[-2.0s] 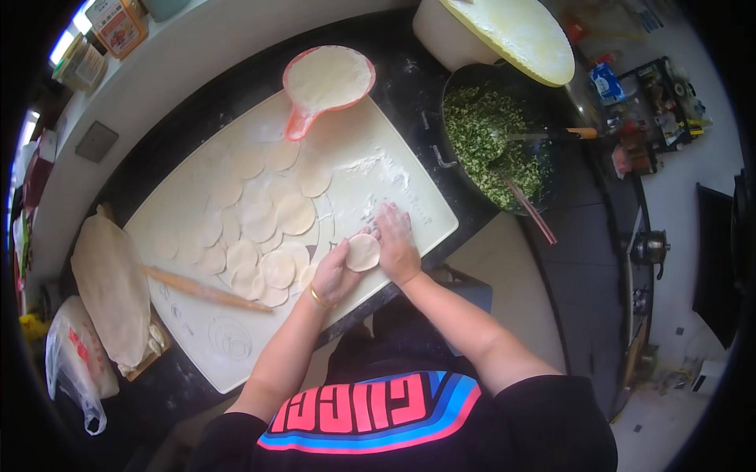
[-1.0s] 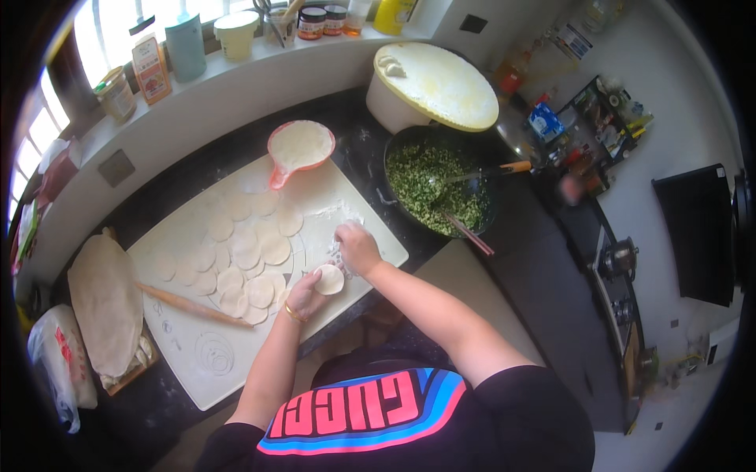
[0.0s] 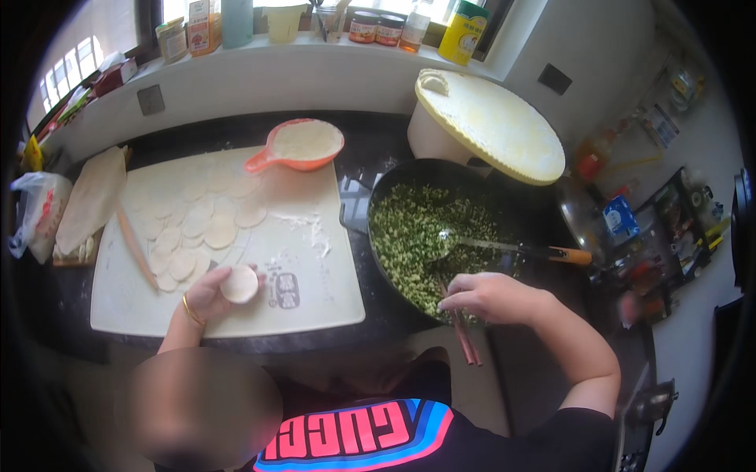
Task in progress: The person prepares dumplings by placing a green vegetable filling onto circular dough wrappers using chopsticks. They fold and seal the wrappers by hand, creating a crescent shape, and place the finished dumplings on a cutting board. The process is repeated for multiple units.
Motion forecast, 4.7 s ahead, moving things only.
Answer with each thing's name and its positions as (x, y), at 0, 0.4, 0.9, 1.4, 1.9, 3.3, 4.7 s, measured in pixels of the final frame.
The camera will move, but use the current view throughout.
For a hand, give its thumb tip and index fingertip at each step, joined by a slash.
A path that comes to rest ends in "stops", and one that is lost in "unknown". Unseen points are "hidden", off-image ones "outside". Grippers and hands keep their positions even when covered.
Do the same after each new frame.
round dough wrapper: (240, 284) (309, 282) (322, 277) (293, 261) (284, 273) stops
round dough wrapper: hidden hidden hidden hidden hidden (339, 359) (362, 364)
pair of reddish-brown chopsticks: (458, 323) (484, 280) (521, 272) (484, 319) (468, 316) stops
left hand: (228, 265)/(253, 267) (286, 261)/(316, 258) (300, 256)/(321, 248) (297, 256)/(288, 239) (271, 293)/(258, 267) (230, 408)/(225, 408) (220, 423)/(217, 419)
right hand: (468, 306)/(446, 305) (474, 280)/(469, 280) (515, 256)/(506, 257) (477, 335)/(468, 296) (482, 353)/(483, 349) (358, 361)/(359, 358) (364, 363)/(362, 353)

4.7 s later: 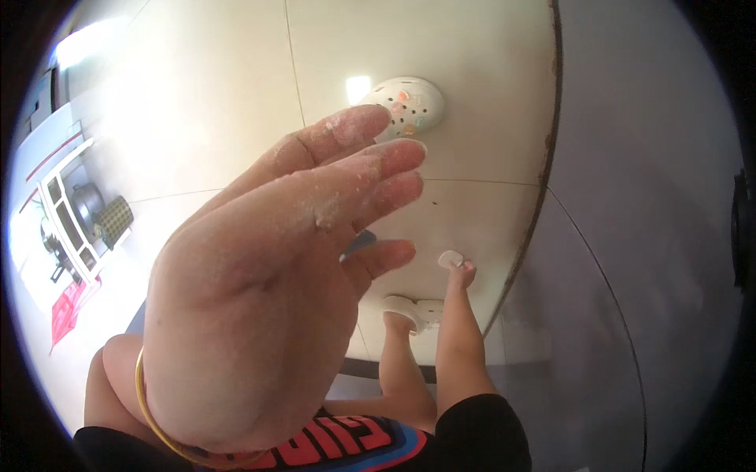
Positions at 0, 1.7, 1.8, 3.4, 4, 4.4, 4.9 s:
round dough wrapper: (450, 260) outside outside hidden hidden hidden hidden
left hand: (380, 211)/(395, 134) outside outside unknown
right hand: (450, 263)/(465, 264) outside outside (486, 457)/(490, 443) outside outside outside

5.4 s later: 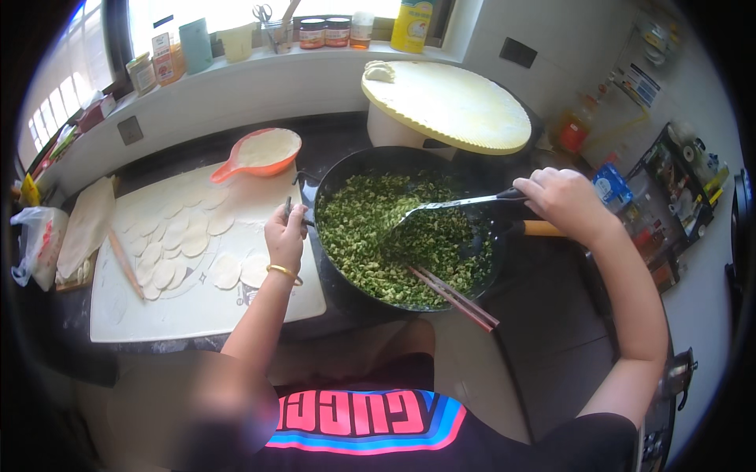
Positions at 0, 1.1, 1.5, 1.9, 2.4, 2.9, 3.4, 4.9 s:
metal slotted spatula with black handle: (461, 202) (426, 175) (488, 169) (473, 191) (466, 161) (411, 166) (501, 178) (451, 187)
left hand: (298, 206)/(304, 210) (290, 206)/(298, 207) (289, 206)/(295, 205) (296, 205)/(302, 202) (292, 206)/(298, 202) (293, 209)/(297, 202) (290, 207)/(295, 200) (286, 206)/(291, 200)
right hand: (533, 198)/(525, 186) (477, 183)/(483, 173) (546, 166)/(549, 156) (514, 173)/(520, 166) (501, 148)/(496, 142) (460, 150)/(466, 145) (545, 154)/(551, 139) (508, 186)/(508, 189)

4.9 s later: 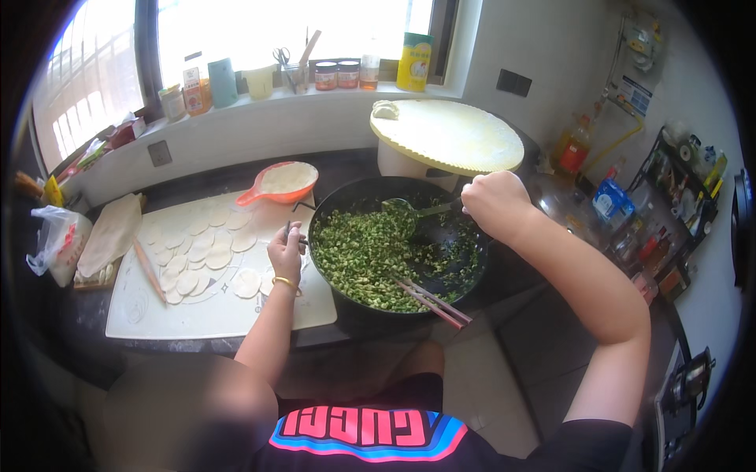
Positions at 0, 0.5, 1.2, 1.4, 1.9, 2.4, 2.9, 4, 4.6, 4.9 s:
pair of reddish-brown chopsticks: (433, 302) (433, 302) (333, 248) (320, 251) (320, 247) (313, 236) (303, 240) (352, 270) (348, 259) (349, 254)
metal slotted spatula with black handle: (435, 210) (459, 215) (493, 270) (448, 281) (418, 267) (433, 191) (403, 191) (449, 211) (457, 227) (462, 220)
left hand: (295, 227)/(300, 223) (345, 239)/(342, 218) (348, 250)/(353, 246) (330, 250)/(331, 245) (330, 243)/(329, 239) (321, 234)/(320, 230) (313, 237)/(308, 232) (354, 276)/(370, 252) (355, 270)/(367, 247) (354, 264)/(362, 249)
right hand: (481, 204)/(482, 207) (528, 208)/(530, 207) (566, 256)/(567, 245) (524, 270)/(523, 260) (504, 259)/(502, 258) (478, 197)/(484, 192) (458, 194)/(454, 186) (514, 208)/(523, 222) (526, 225)/(533, 238) (526, 222)/(534, 236)

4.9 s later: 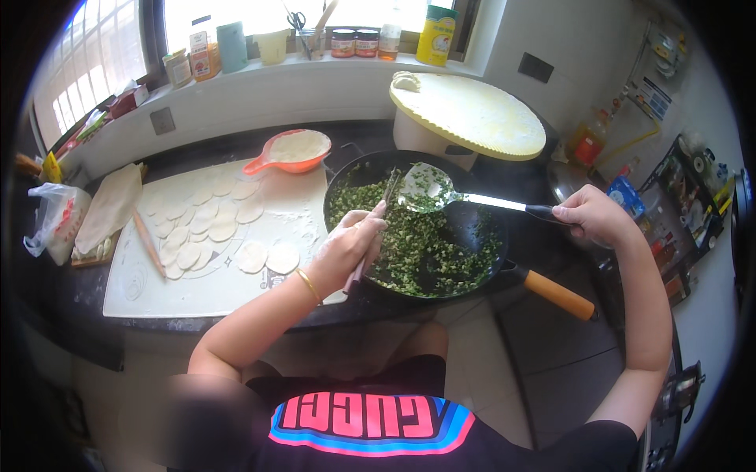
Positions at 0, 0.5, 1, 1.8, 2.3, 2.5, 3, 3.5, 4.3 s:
pair of reddish-brown chopsticks: (372, 230) (386, 260) (358, 229) (358, 237) (377, 242) (379, 245) (360, 234) (392, 266) (379, 236)
metal slotted spatula with black handle: (490, 202) (487, 198) (484, 205) (482, 220) (480, 223) (475, 231) (468, 243) (476, 227) (472, 233)
left hand: (376, 241)/(386, 225) (389, 268)/(400, 251) (361, 233)/(367, 221) (365, 242)/(368, 229) (380, 249)/(385, 237) (384, 248)/(389, 237) (371, 226)/(375, 217) (393, 276)/(400, 267) (383, 240)/(387, 230)
right hand: (555, 211)/(561, 226) (554, 209)/(558, 224) (552, 241)/(559, 222) (550, 274)/(559, 257) (547, 271)/(555, 253) (543, 276)/(549, 257) (553, 275)/(555, 257) (548, 272)/(554, 250) (550, 279)/(556, 256)

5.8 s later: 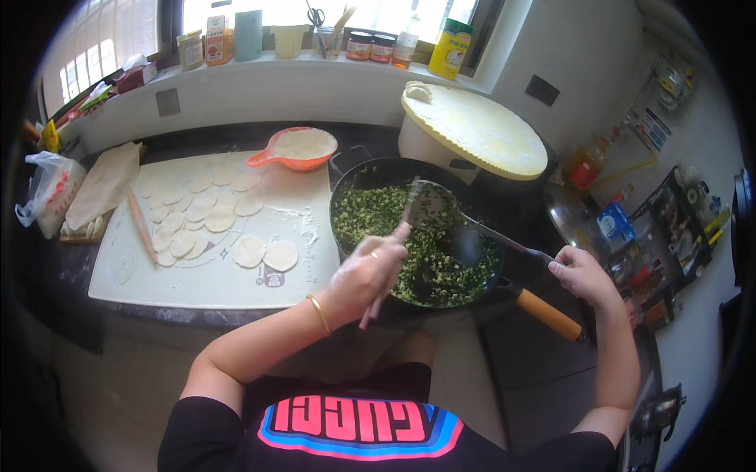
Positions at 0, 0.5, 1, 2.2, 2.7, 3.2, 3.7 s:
pair of reddish-brown chopsticks: (393, 251) (391, 266) (388, 271) (338, 226) (335, 233) (337, 226) (355, 220)
metal slotted spatula with black handle: (496, 235) (479, 250) (479, 240) (465, 248) (428, 266) (439, 264) (438, 269)
left hand: (392, 274)/(400, 258) (391, 282)/(400, 268) (381, 294)/(394, 279) (349, 229)/(358, 216) (341, 232)/(350, 219) (340, 229)/(348, 215) (354, 220)/(363, 207)
right hand: (548, 264)/(556, 269) (543, 273)/(549, 288) (544, 269)/(550, 286) (524, 276)/(524, 287) (483, 308)/(475, 319) (488, 308)/(477, 314) (486, 310)/(485, 319)

